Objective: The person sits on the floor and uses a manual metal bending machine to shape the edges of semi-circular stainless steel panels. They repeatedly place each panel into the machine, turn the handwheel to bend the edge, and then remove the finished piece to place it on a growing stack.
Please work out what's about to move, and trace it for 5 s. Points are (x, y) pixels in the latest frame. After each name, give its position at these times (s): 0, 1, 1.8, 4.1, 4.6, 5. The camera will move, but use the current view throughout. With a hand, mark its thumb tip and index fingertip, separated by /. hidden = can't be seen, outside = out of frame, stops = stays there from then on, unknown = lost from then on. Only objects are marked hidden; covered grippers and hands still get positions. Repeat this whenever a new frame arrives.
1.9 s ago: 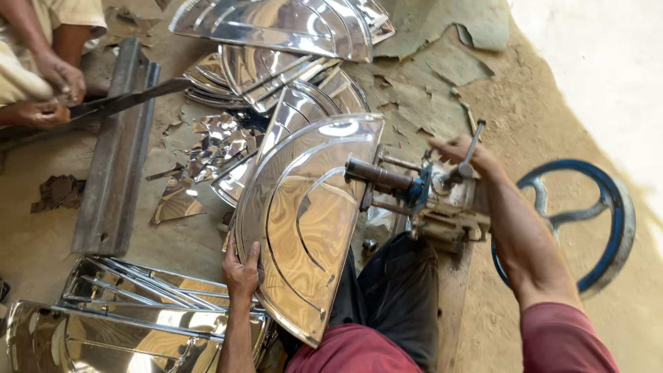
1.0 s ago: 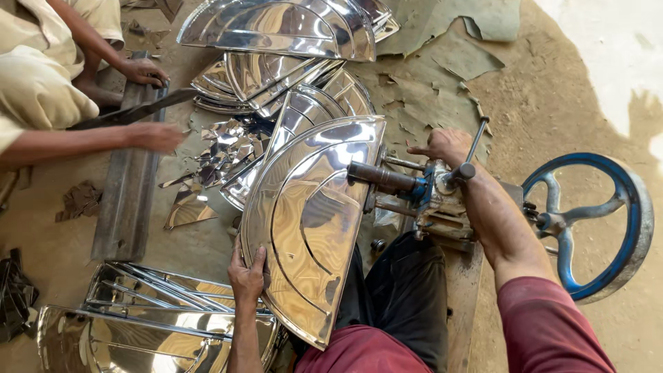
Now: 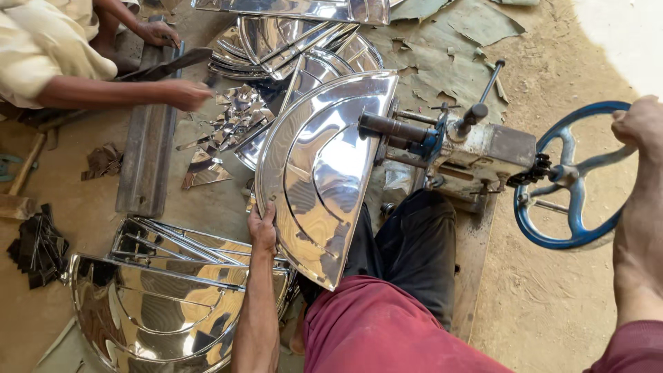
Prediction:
semi-circular steel panel: (321, 171) (335, 132) (344, 99) (295, 128) (173, 256) (164, 319)
left hand: (271, 199)/(271, 192) (299, 163)/(277, 145) (313, 123)/(293, 106) (256, 170)/(247, 164) (163, 331)/(149, 337) (241, 293)/(210, 300)
right hand: (606, 108)/(617, 110) (625, 159)/(640, 156) (613, 214)/(631, 215) (462, 85)/(492, 75) unknown

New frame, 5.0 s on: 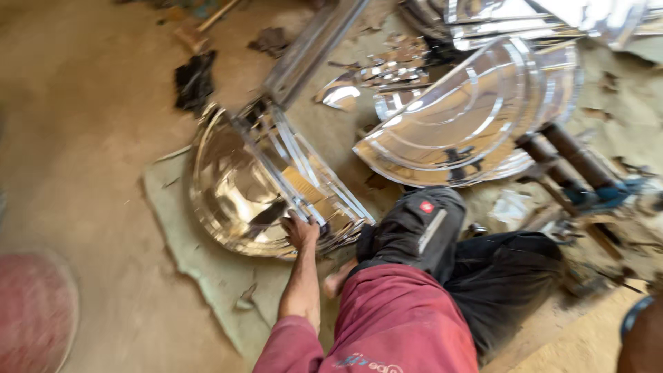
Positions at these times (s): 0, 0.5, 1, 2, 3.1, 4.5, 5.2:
semi-circular steel panel: (451, 119) (487, 89) (506, 83) (514, 161) (533, 141) (543, 125) (538, 128)
left hand: (315, 212)/(290, 201) (399, 141)/(371, 123) (396, 135)/(384, 131) (365, 191)/(354, 178) (404, 163)/(395, 127) stops

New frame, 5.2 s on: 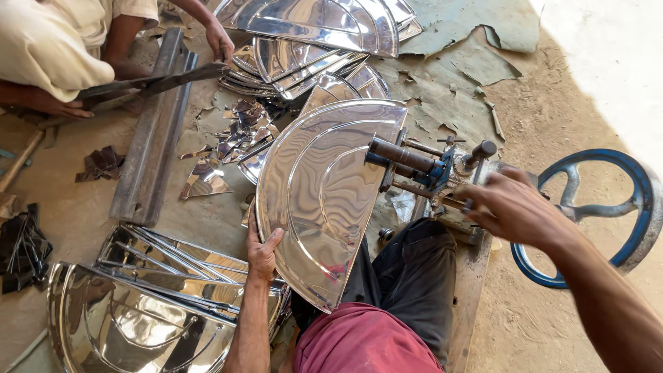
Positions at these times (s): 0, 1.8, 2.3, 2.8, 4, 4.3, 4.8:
semi-circular steel panel: (321, 197) (336, 167) (340, 163) (347, 143) (354, 126) (353, 126) (350, 130)
black metal crank lever: (479, 174) (511, 153) (511, 153) (511, 153) (516, 153) (482, 145) (472, 150)
left hand: (281, 231)/(260, 202) (292, 196)/(290, 188) (296, 189)/(292, 181) (310, 169)/(303, 163) (318, 158)/(314, 153) stops
right hand: (466, 216)/(459, 198) (598, 256)/(638, 260) (627, 239)/(638, 234) (628, 184)/(653, 186) (519, 128)/(518, 132) (450, 148)/(442, 140) (445, 148)/(449, 155)

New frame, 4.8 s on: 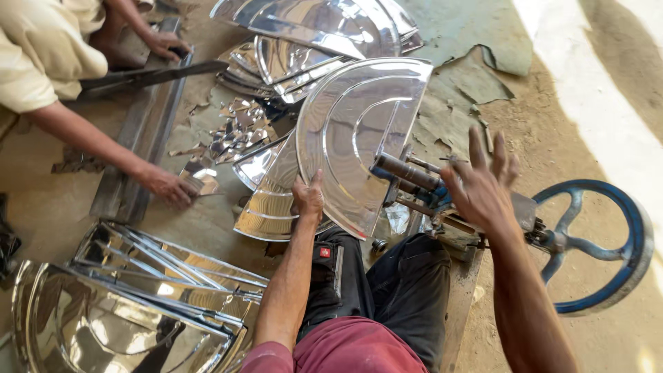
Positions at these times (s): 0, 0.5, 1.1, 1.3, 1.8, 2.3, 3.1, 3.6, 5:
semi-circular steel panel: (357, 143) (338, 140) (329, 155) (325, 149) (188, 250) (113, 352) stops
semi-circular steel panel: (271, 197) (271, 197) (271, 197) (271, 197) (271, 197) (271, 197) (317, 165) (274, 175) (320, 216)
black metal crank lever: (479, 174) (497, 143) (482, 156) (488, 175) (488, 170) (488, 166) (507, 182) (509, 184) (520, 188)
left hand: (321, 167)/(313, 160) (305, 169)/(301, 164) (290, 184)/(288, 178) (285, 176)/(282, 170) (159, 319)/(166, 317) (186, 341)/(149, 358) (276, 203)/(280, 207) (235, 190)/(234, 200) (258, 268)/(228, 243)
right hand: (454, 171)/(454, 176) (476, 155)/(490, 169) (467, 165)/(465, 162) (475, 196)/(462, 195) unknown

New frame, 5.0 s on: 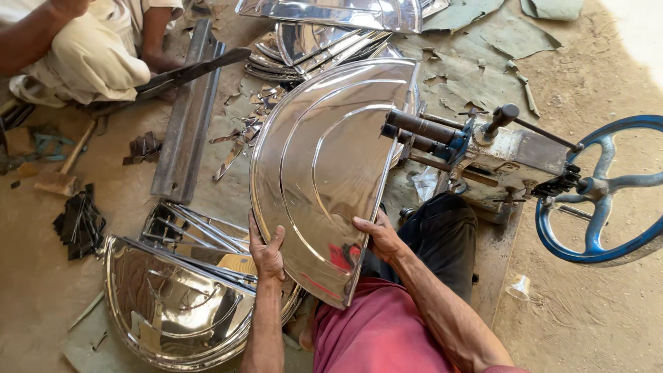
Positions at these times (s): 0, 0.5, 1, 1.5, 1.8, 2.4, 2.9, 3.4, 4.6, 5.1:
semi-circular steel panel: (326, 171) (306, 166) (286, 159) (246, 168) (250, 173) (305, 174) (292, 174) (290, 174) (310, 156) (288, 160)
black metal crank lever: (541, 131) (540, 130) (538, 143) (538, 143) (538, 143) (538, 143) (506, 121) (543, 121) (487, 106) (529, 146)
left hand: (282, 228)/(256, 207) (279, 232)/(258, 208) (277, 235)/(255, 212) (257, 248)/(235, 227) (251, 250)/(231, 229) (284, 236)/(253, 215) stops
right hand: (358, 219)/(354, 206) (536, 136)/(563, 133) (459, 186)/(473, 176) (346, 204)/(349, 189) (342, 204)/(345, 186) (395, 209)/(395, 202) (481, 142)/(497, 160) (538, 119)/(547, 138) (460, 99)/(460, 83) (545, 187)/(548, 156)

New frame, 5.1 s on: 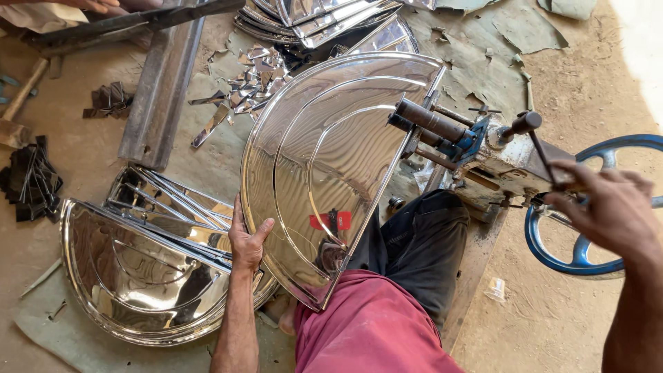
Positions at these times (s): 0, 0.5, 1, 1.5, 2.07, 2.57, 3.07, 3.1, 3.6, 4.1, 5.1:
semi-circular steel panel: (326, 168) (328, 168) (328, 171) (327, 164) (338, 143) (339, 141) (349, 119) (351, 119) (356, 114) (369, 85) (378, 75)
blue handwheel: (601, 205) (601, 205) (601, 205) (611, 207) stops
black metal crank lever: (541, 153) (502, 107) (534, 91) (526, 91) stops
left hand: (272, 220)/(244, 192) (272, 222)/(244, 193) (272, 220)/(243, 193) (279, 217)/(248, 189) (290, 192)/(260, 167) (291, 200)/(279, 189) (303, 177)/(294, 168) (303, 176)/(295, 167) (307, 167)/(298, 158) (325, 137)/(314, 128) (333, 121)/(321, 111)
right hand: (549, 196)/(556, 165) (452, 113)/(462, 98) (544, 54)/(560, 46) (656, 175)/outside (620, 254)/(658, 265) outside (582, 267)/(605, 277) (598, 263)/(626, 273) (659, 217)/outside (654, 217)/outside (660, 207)/outside

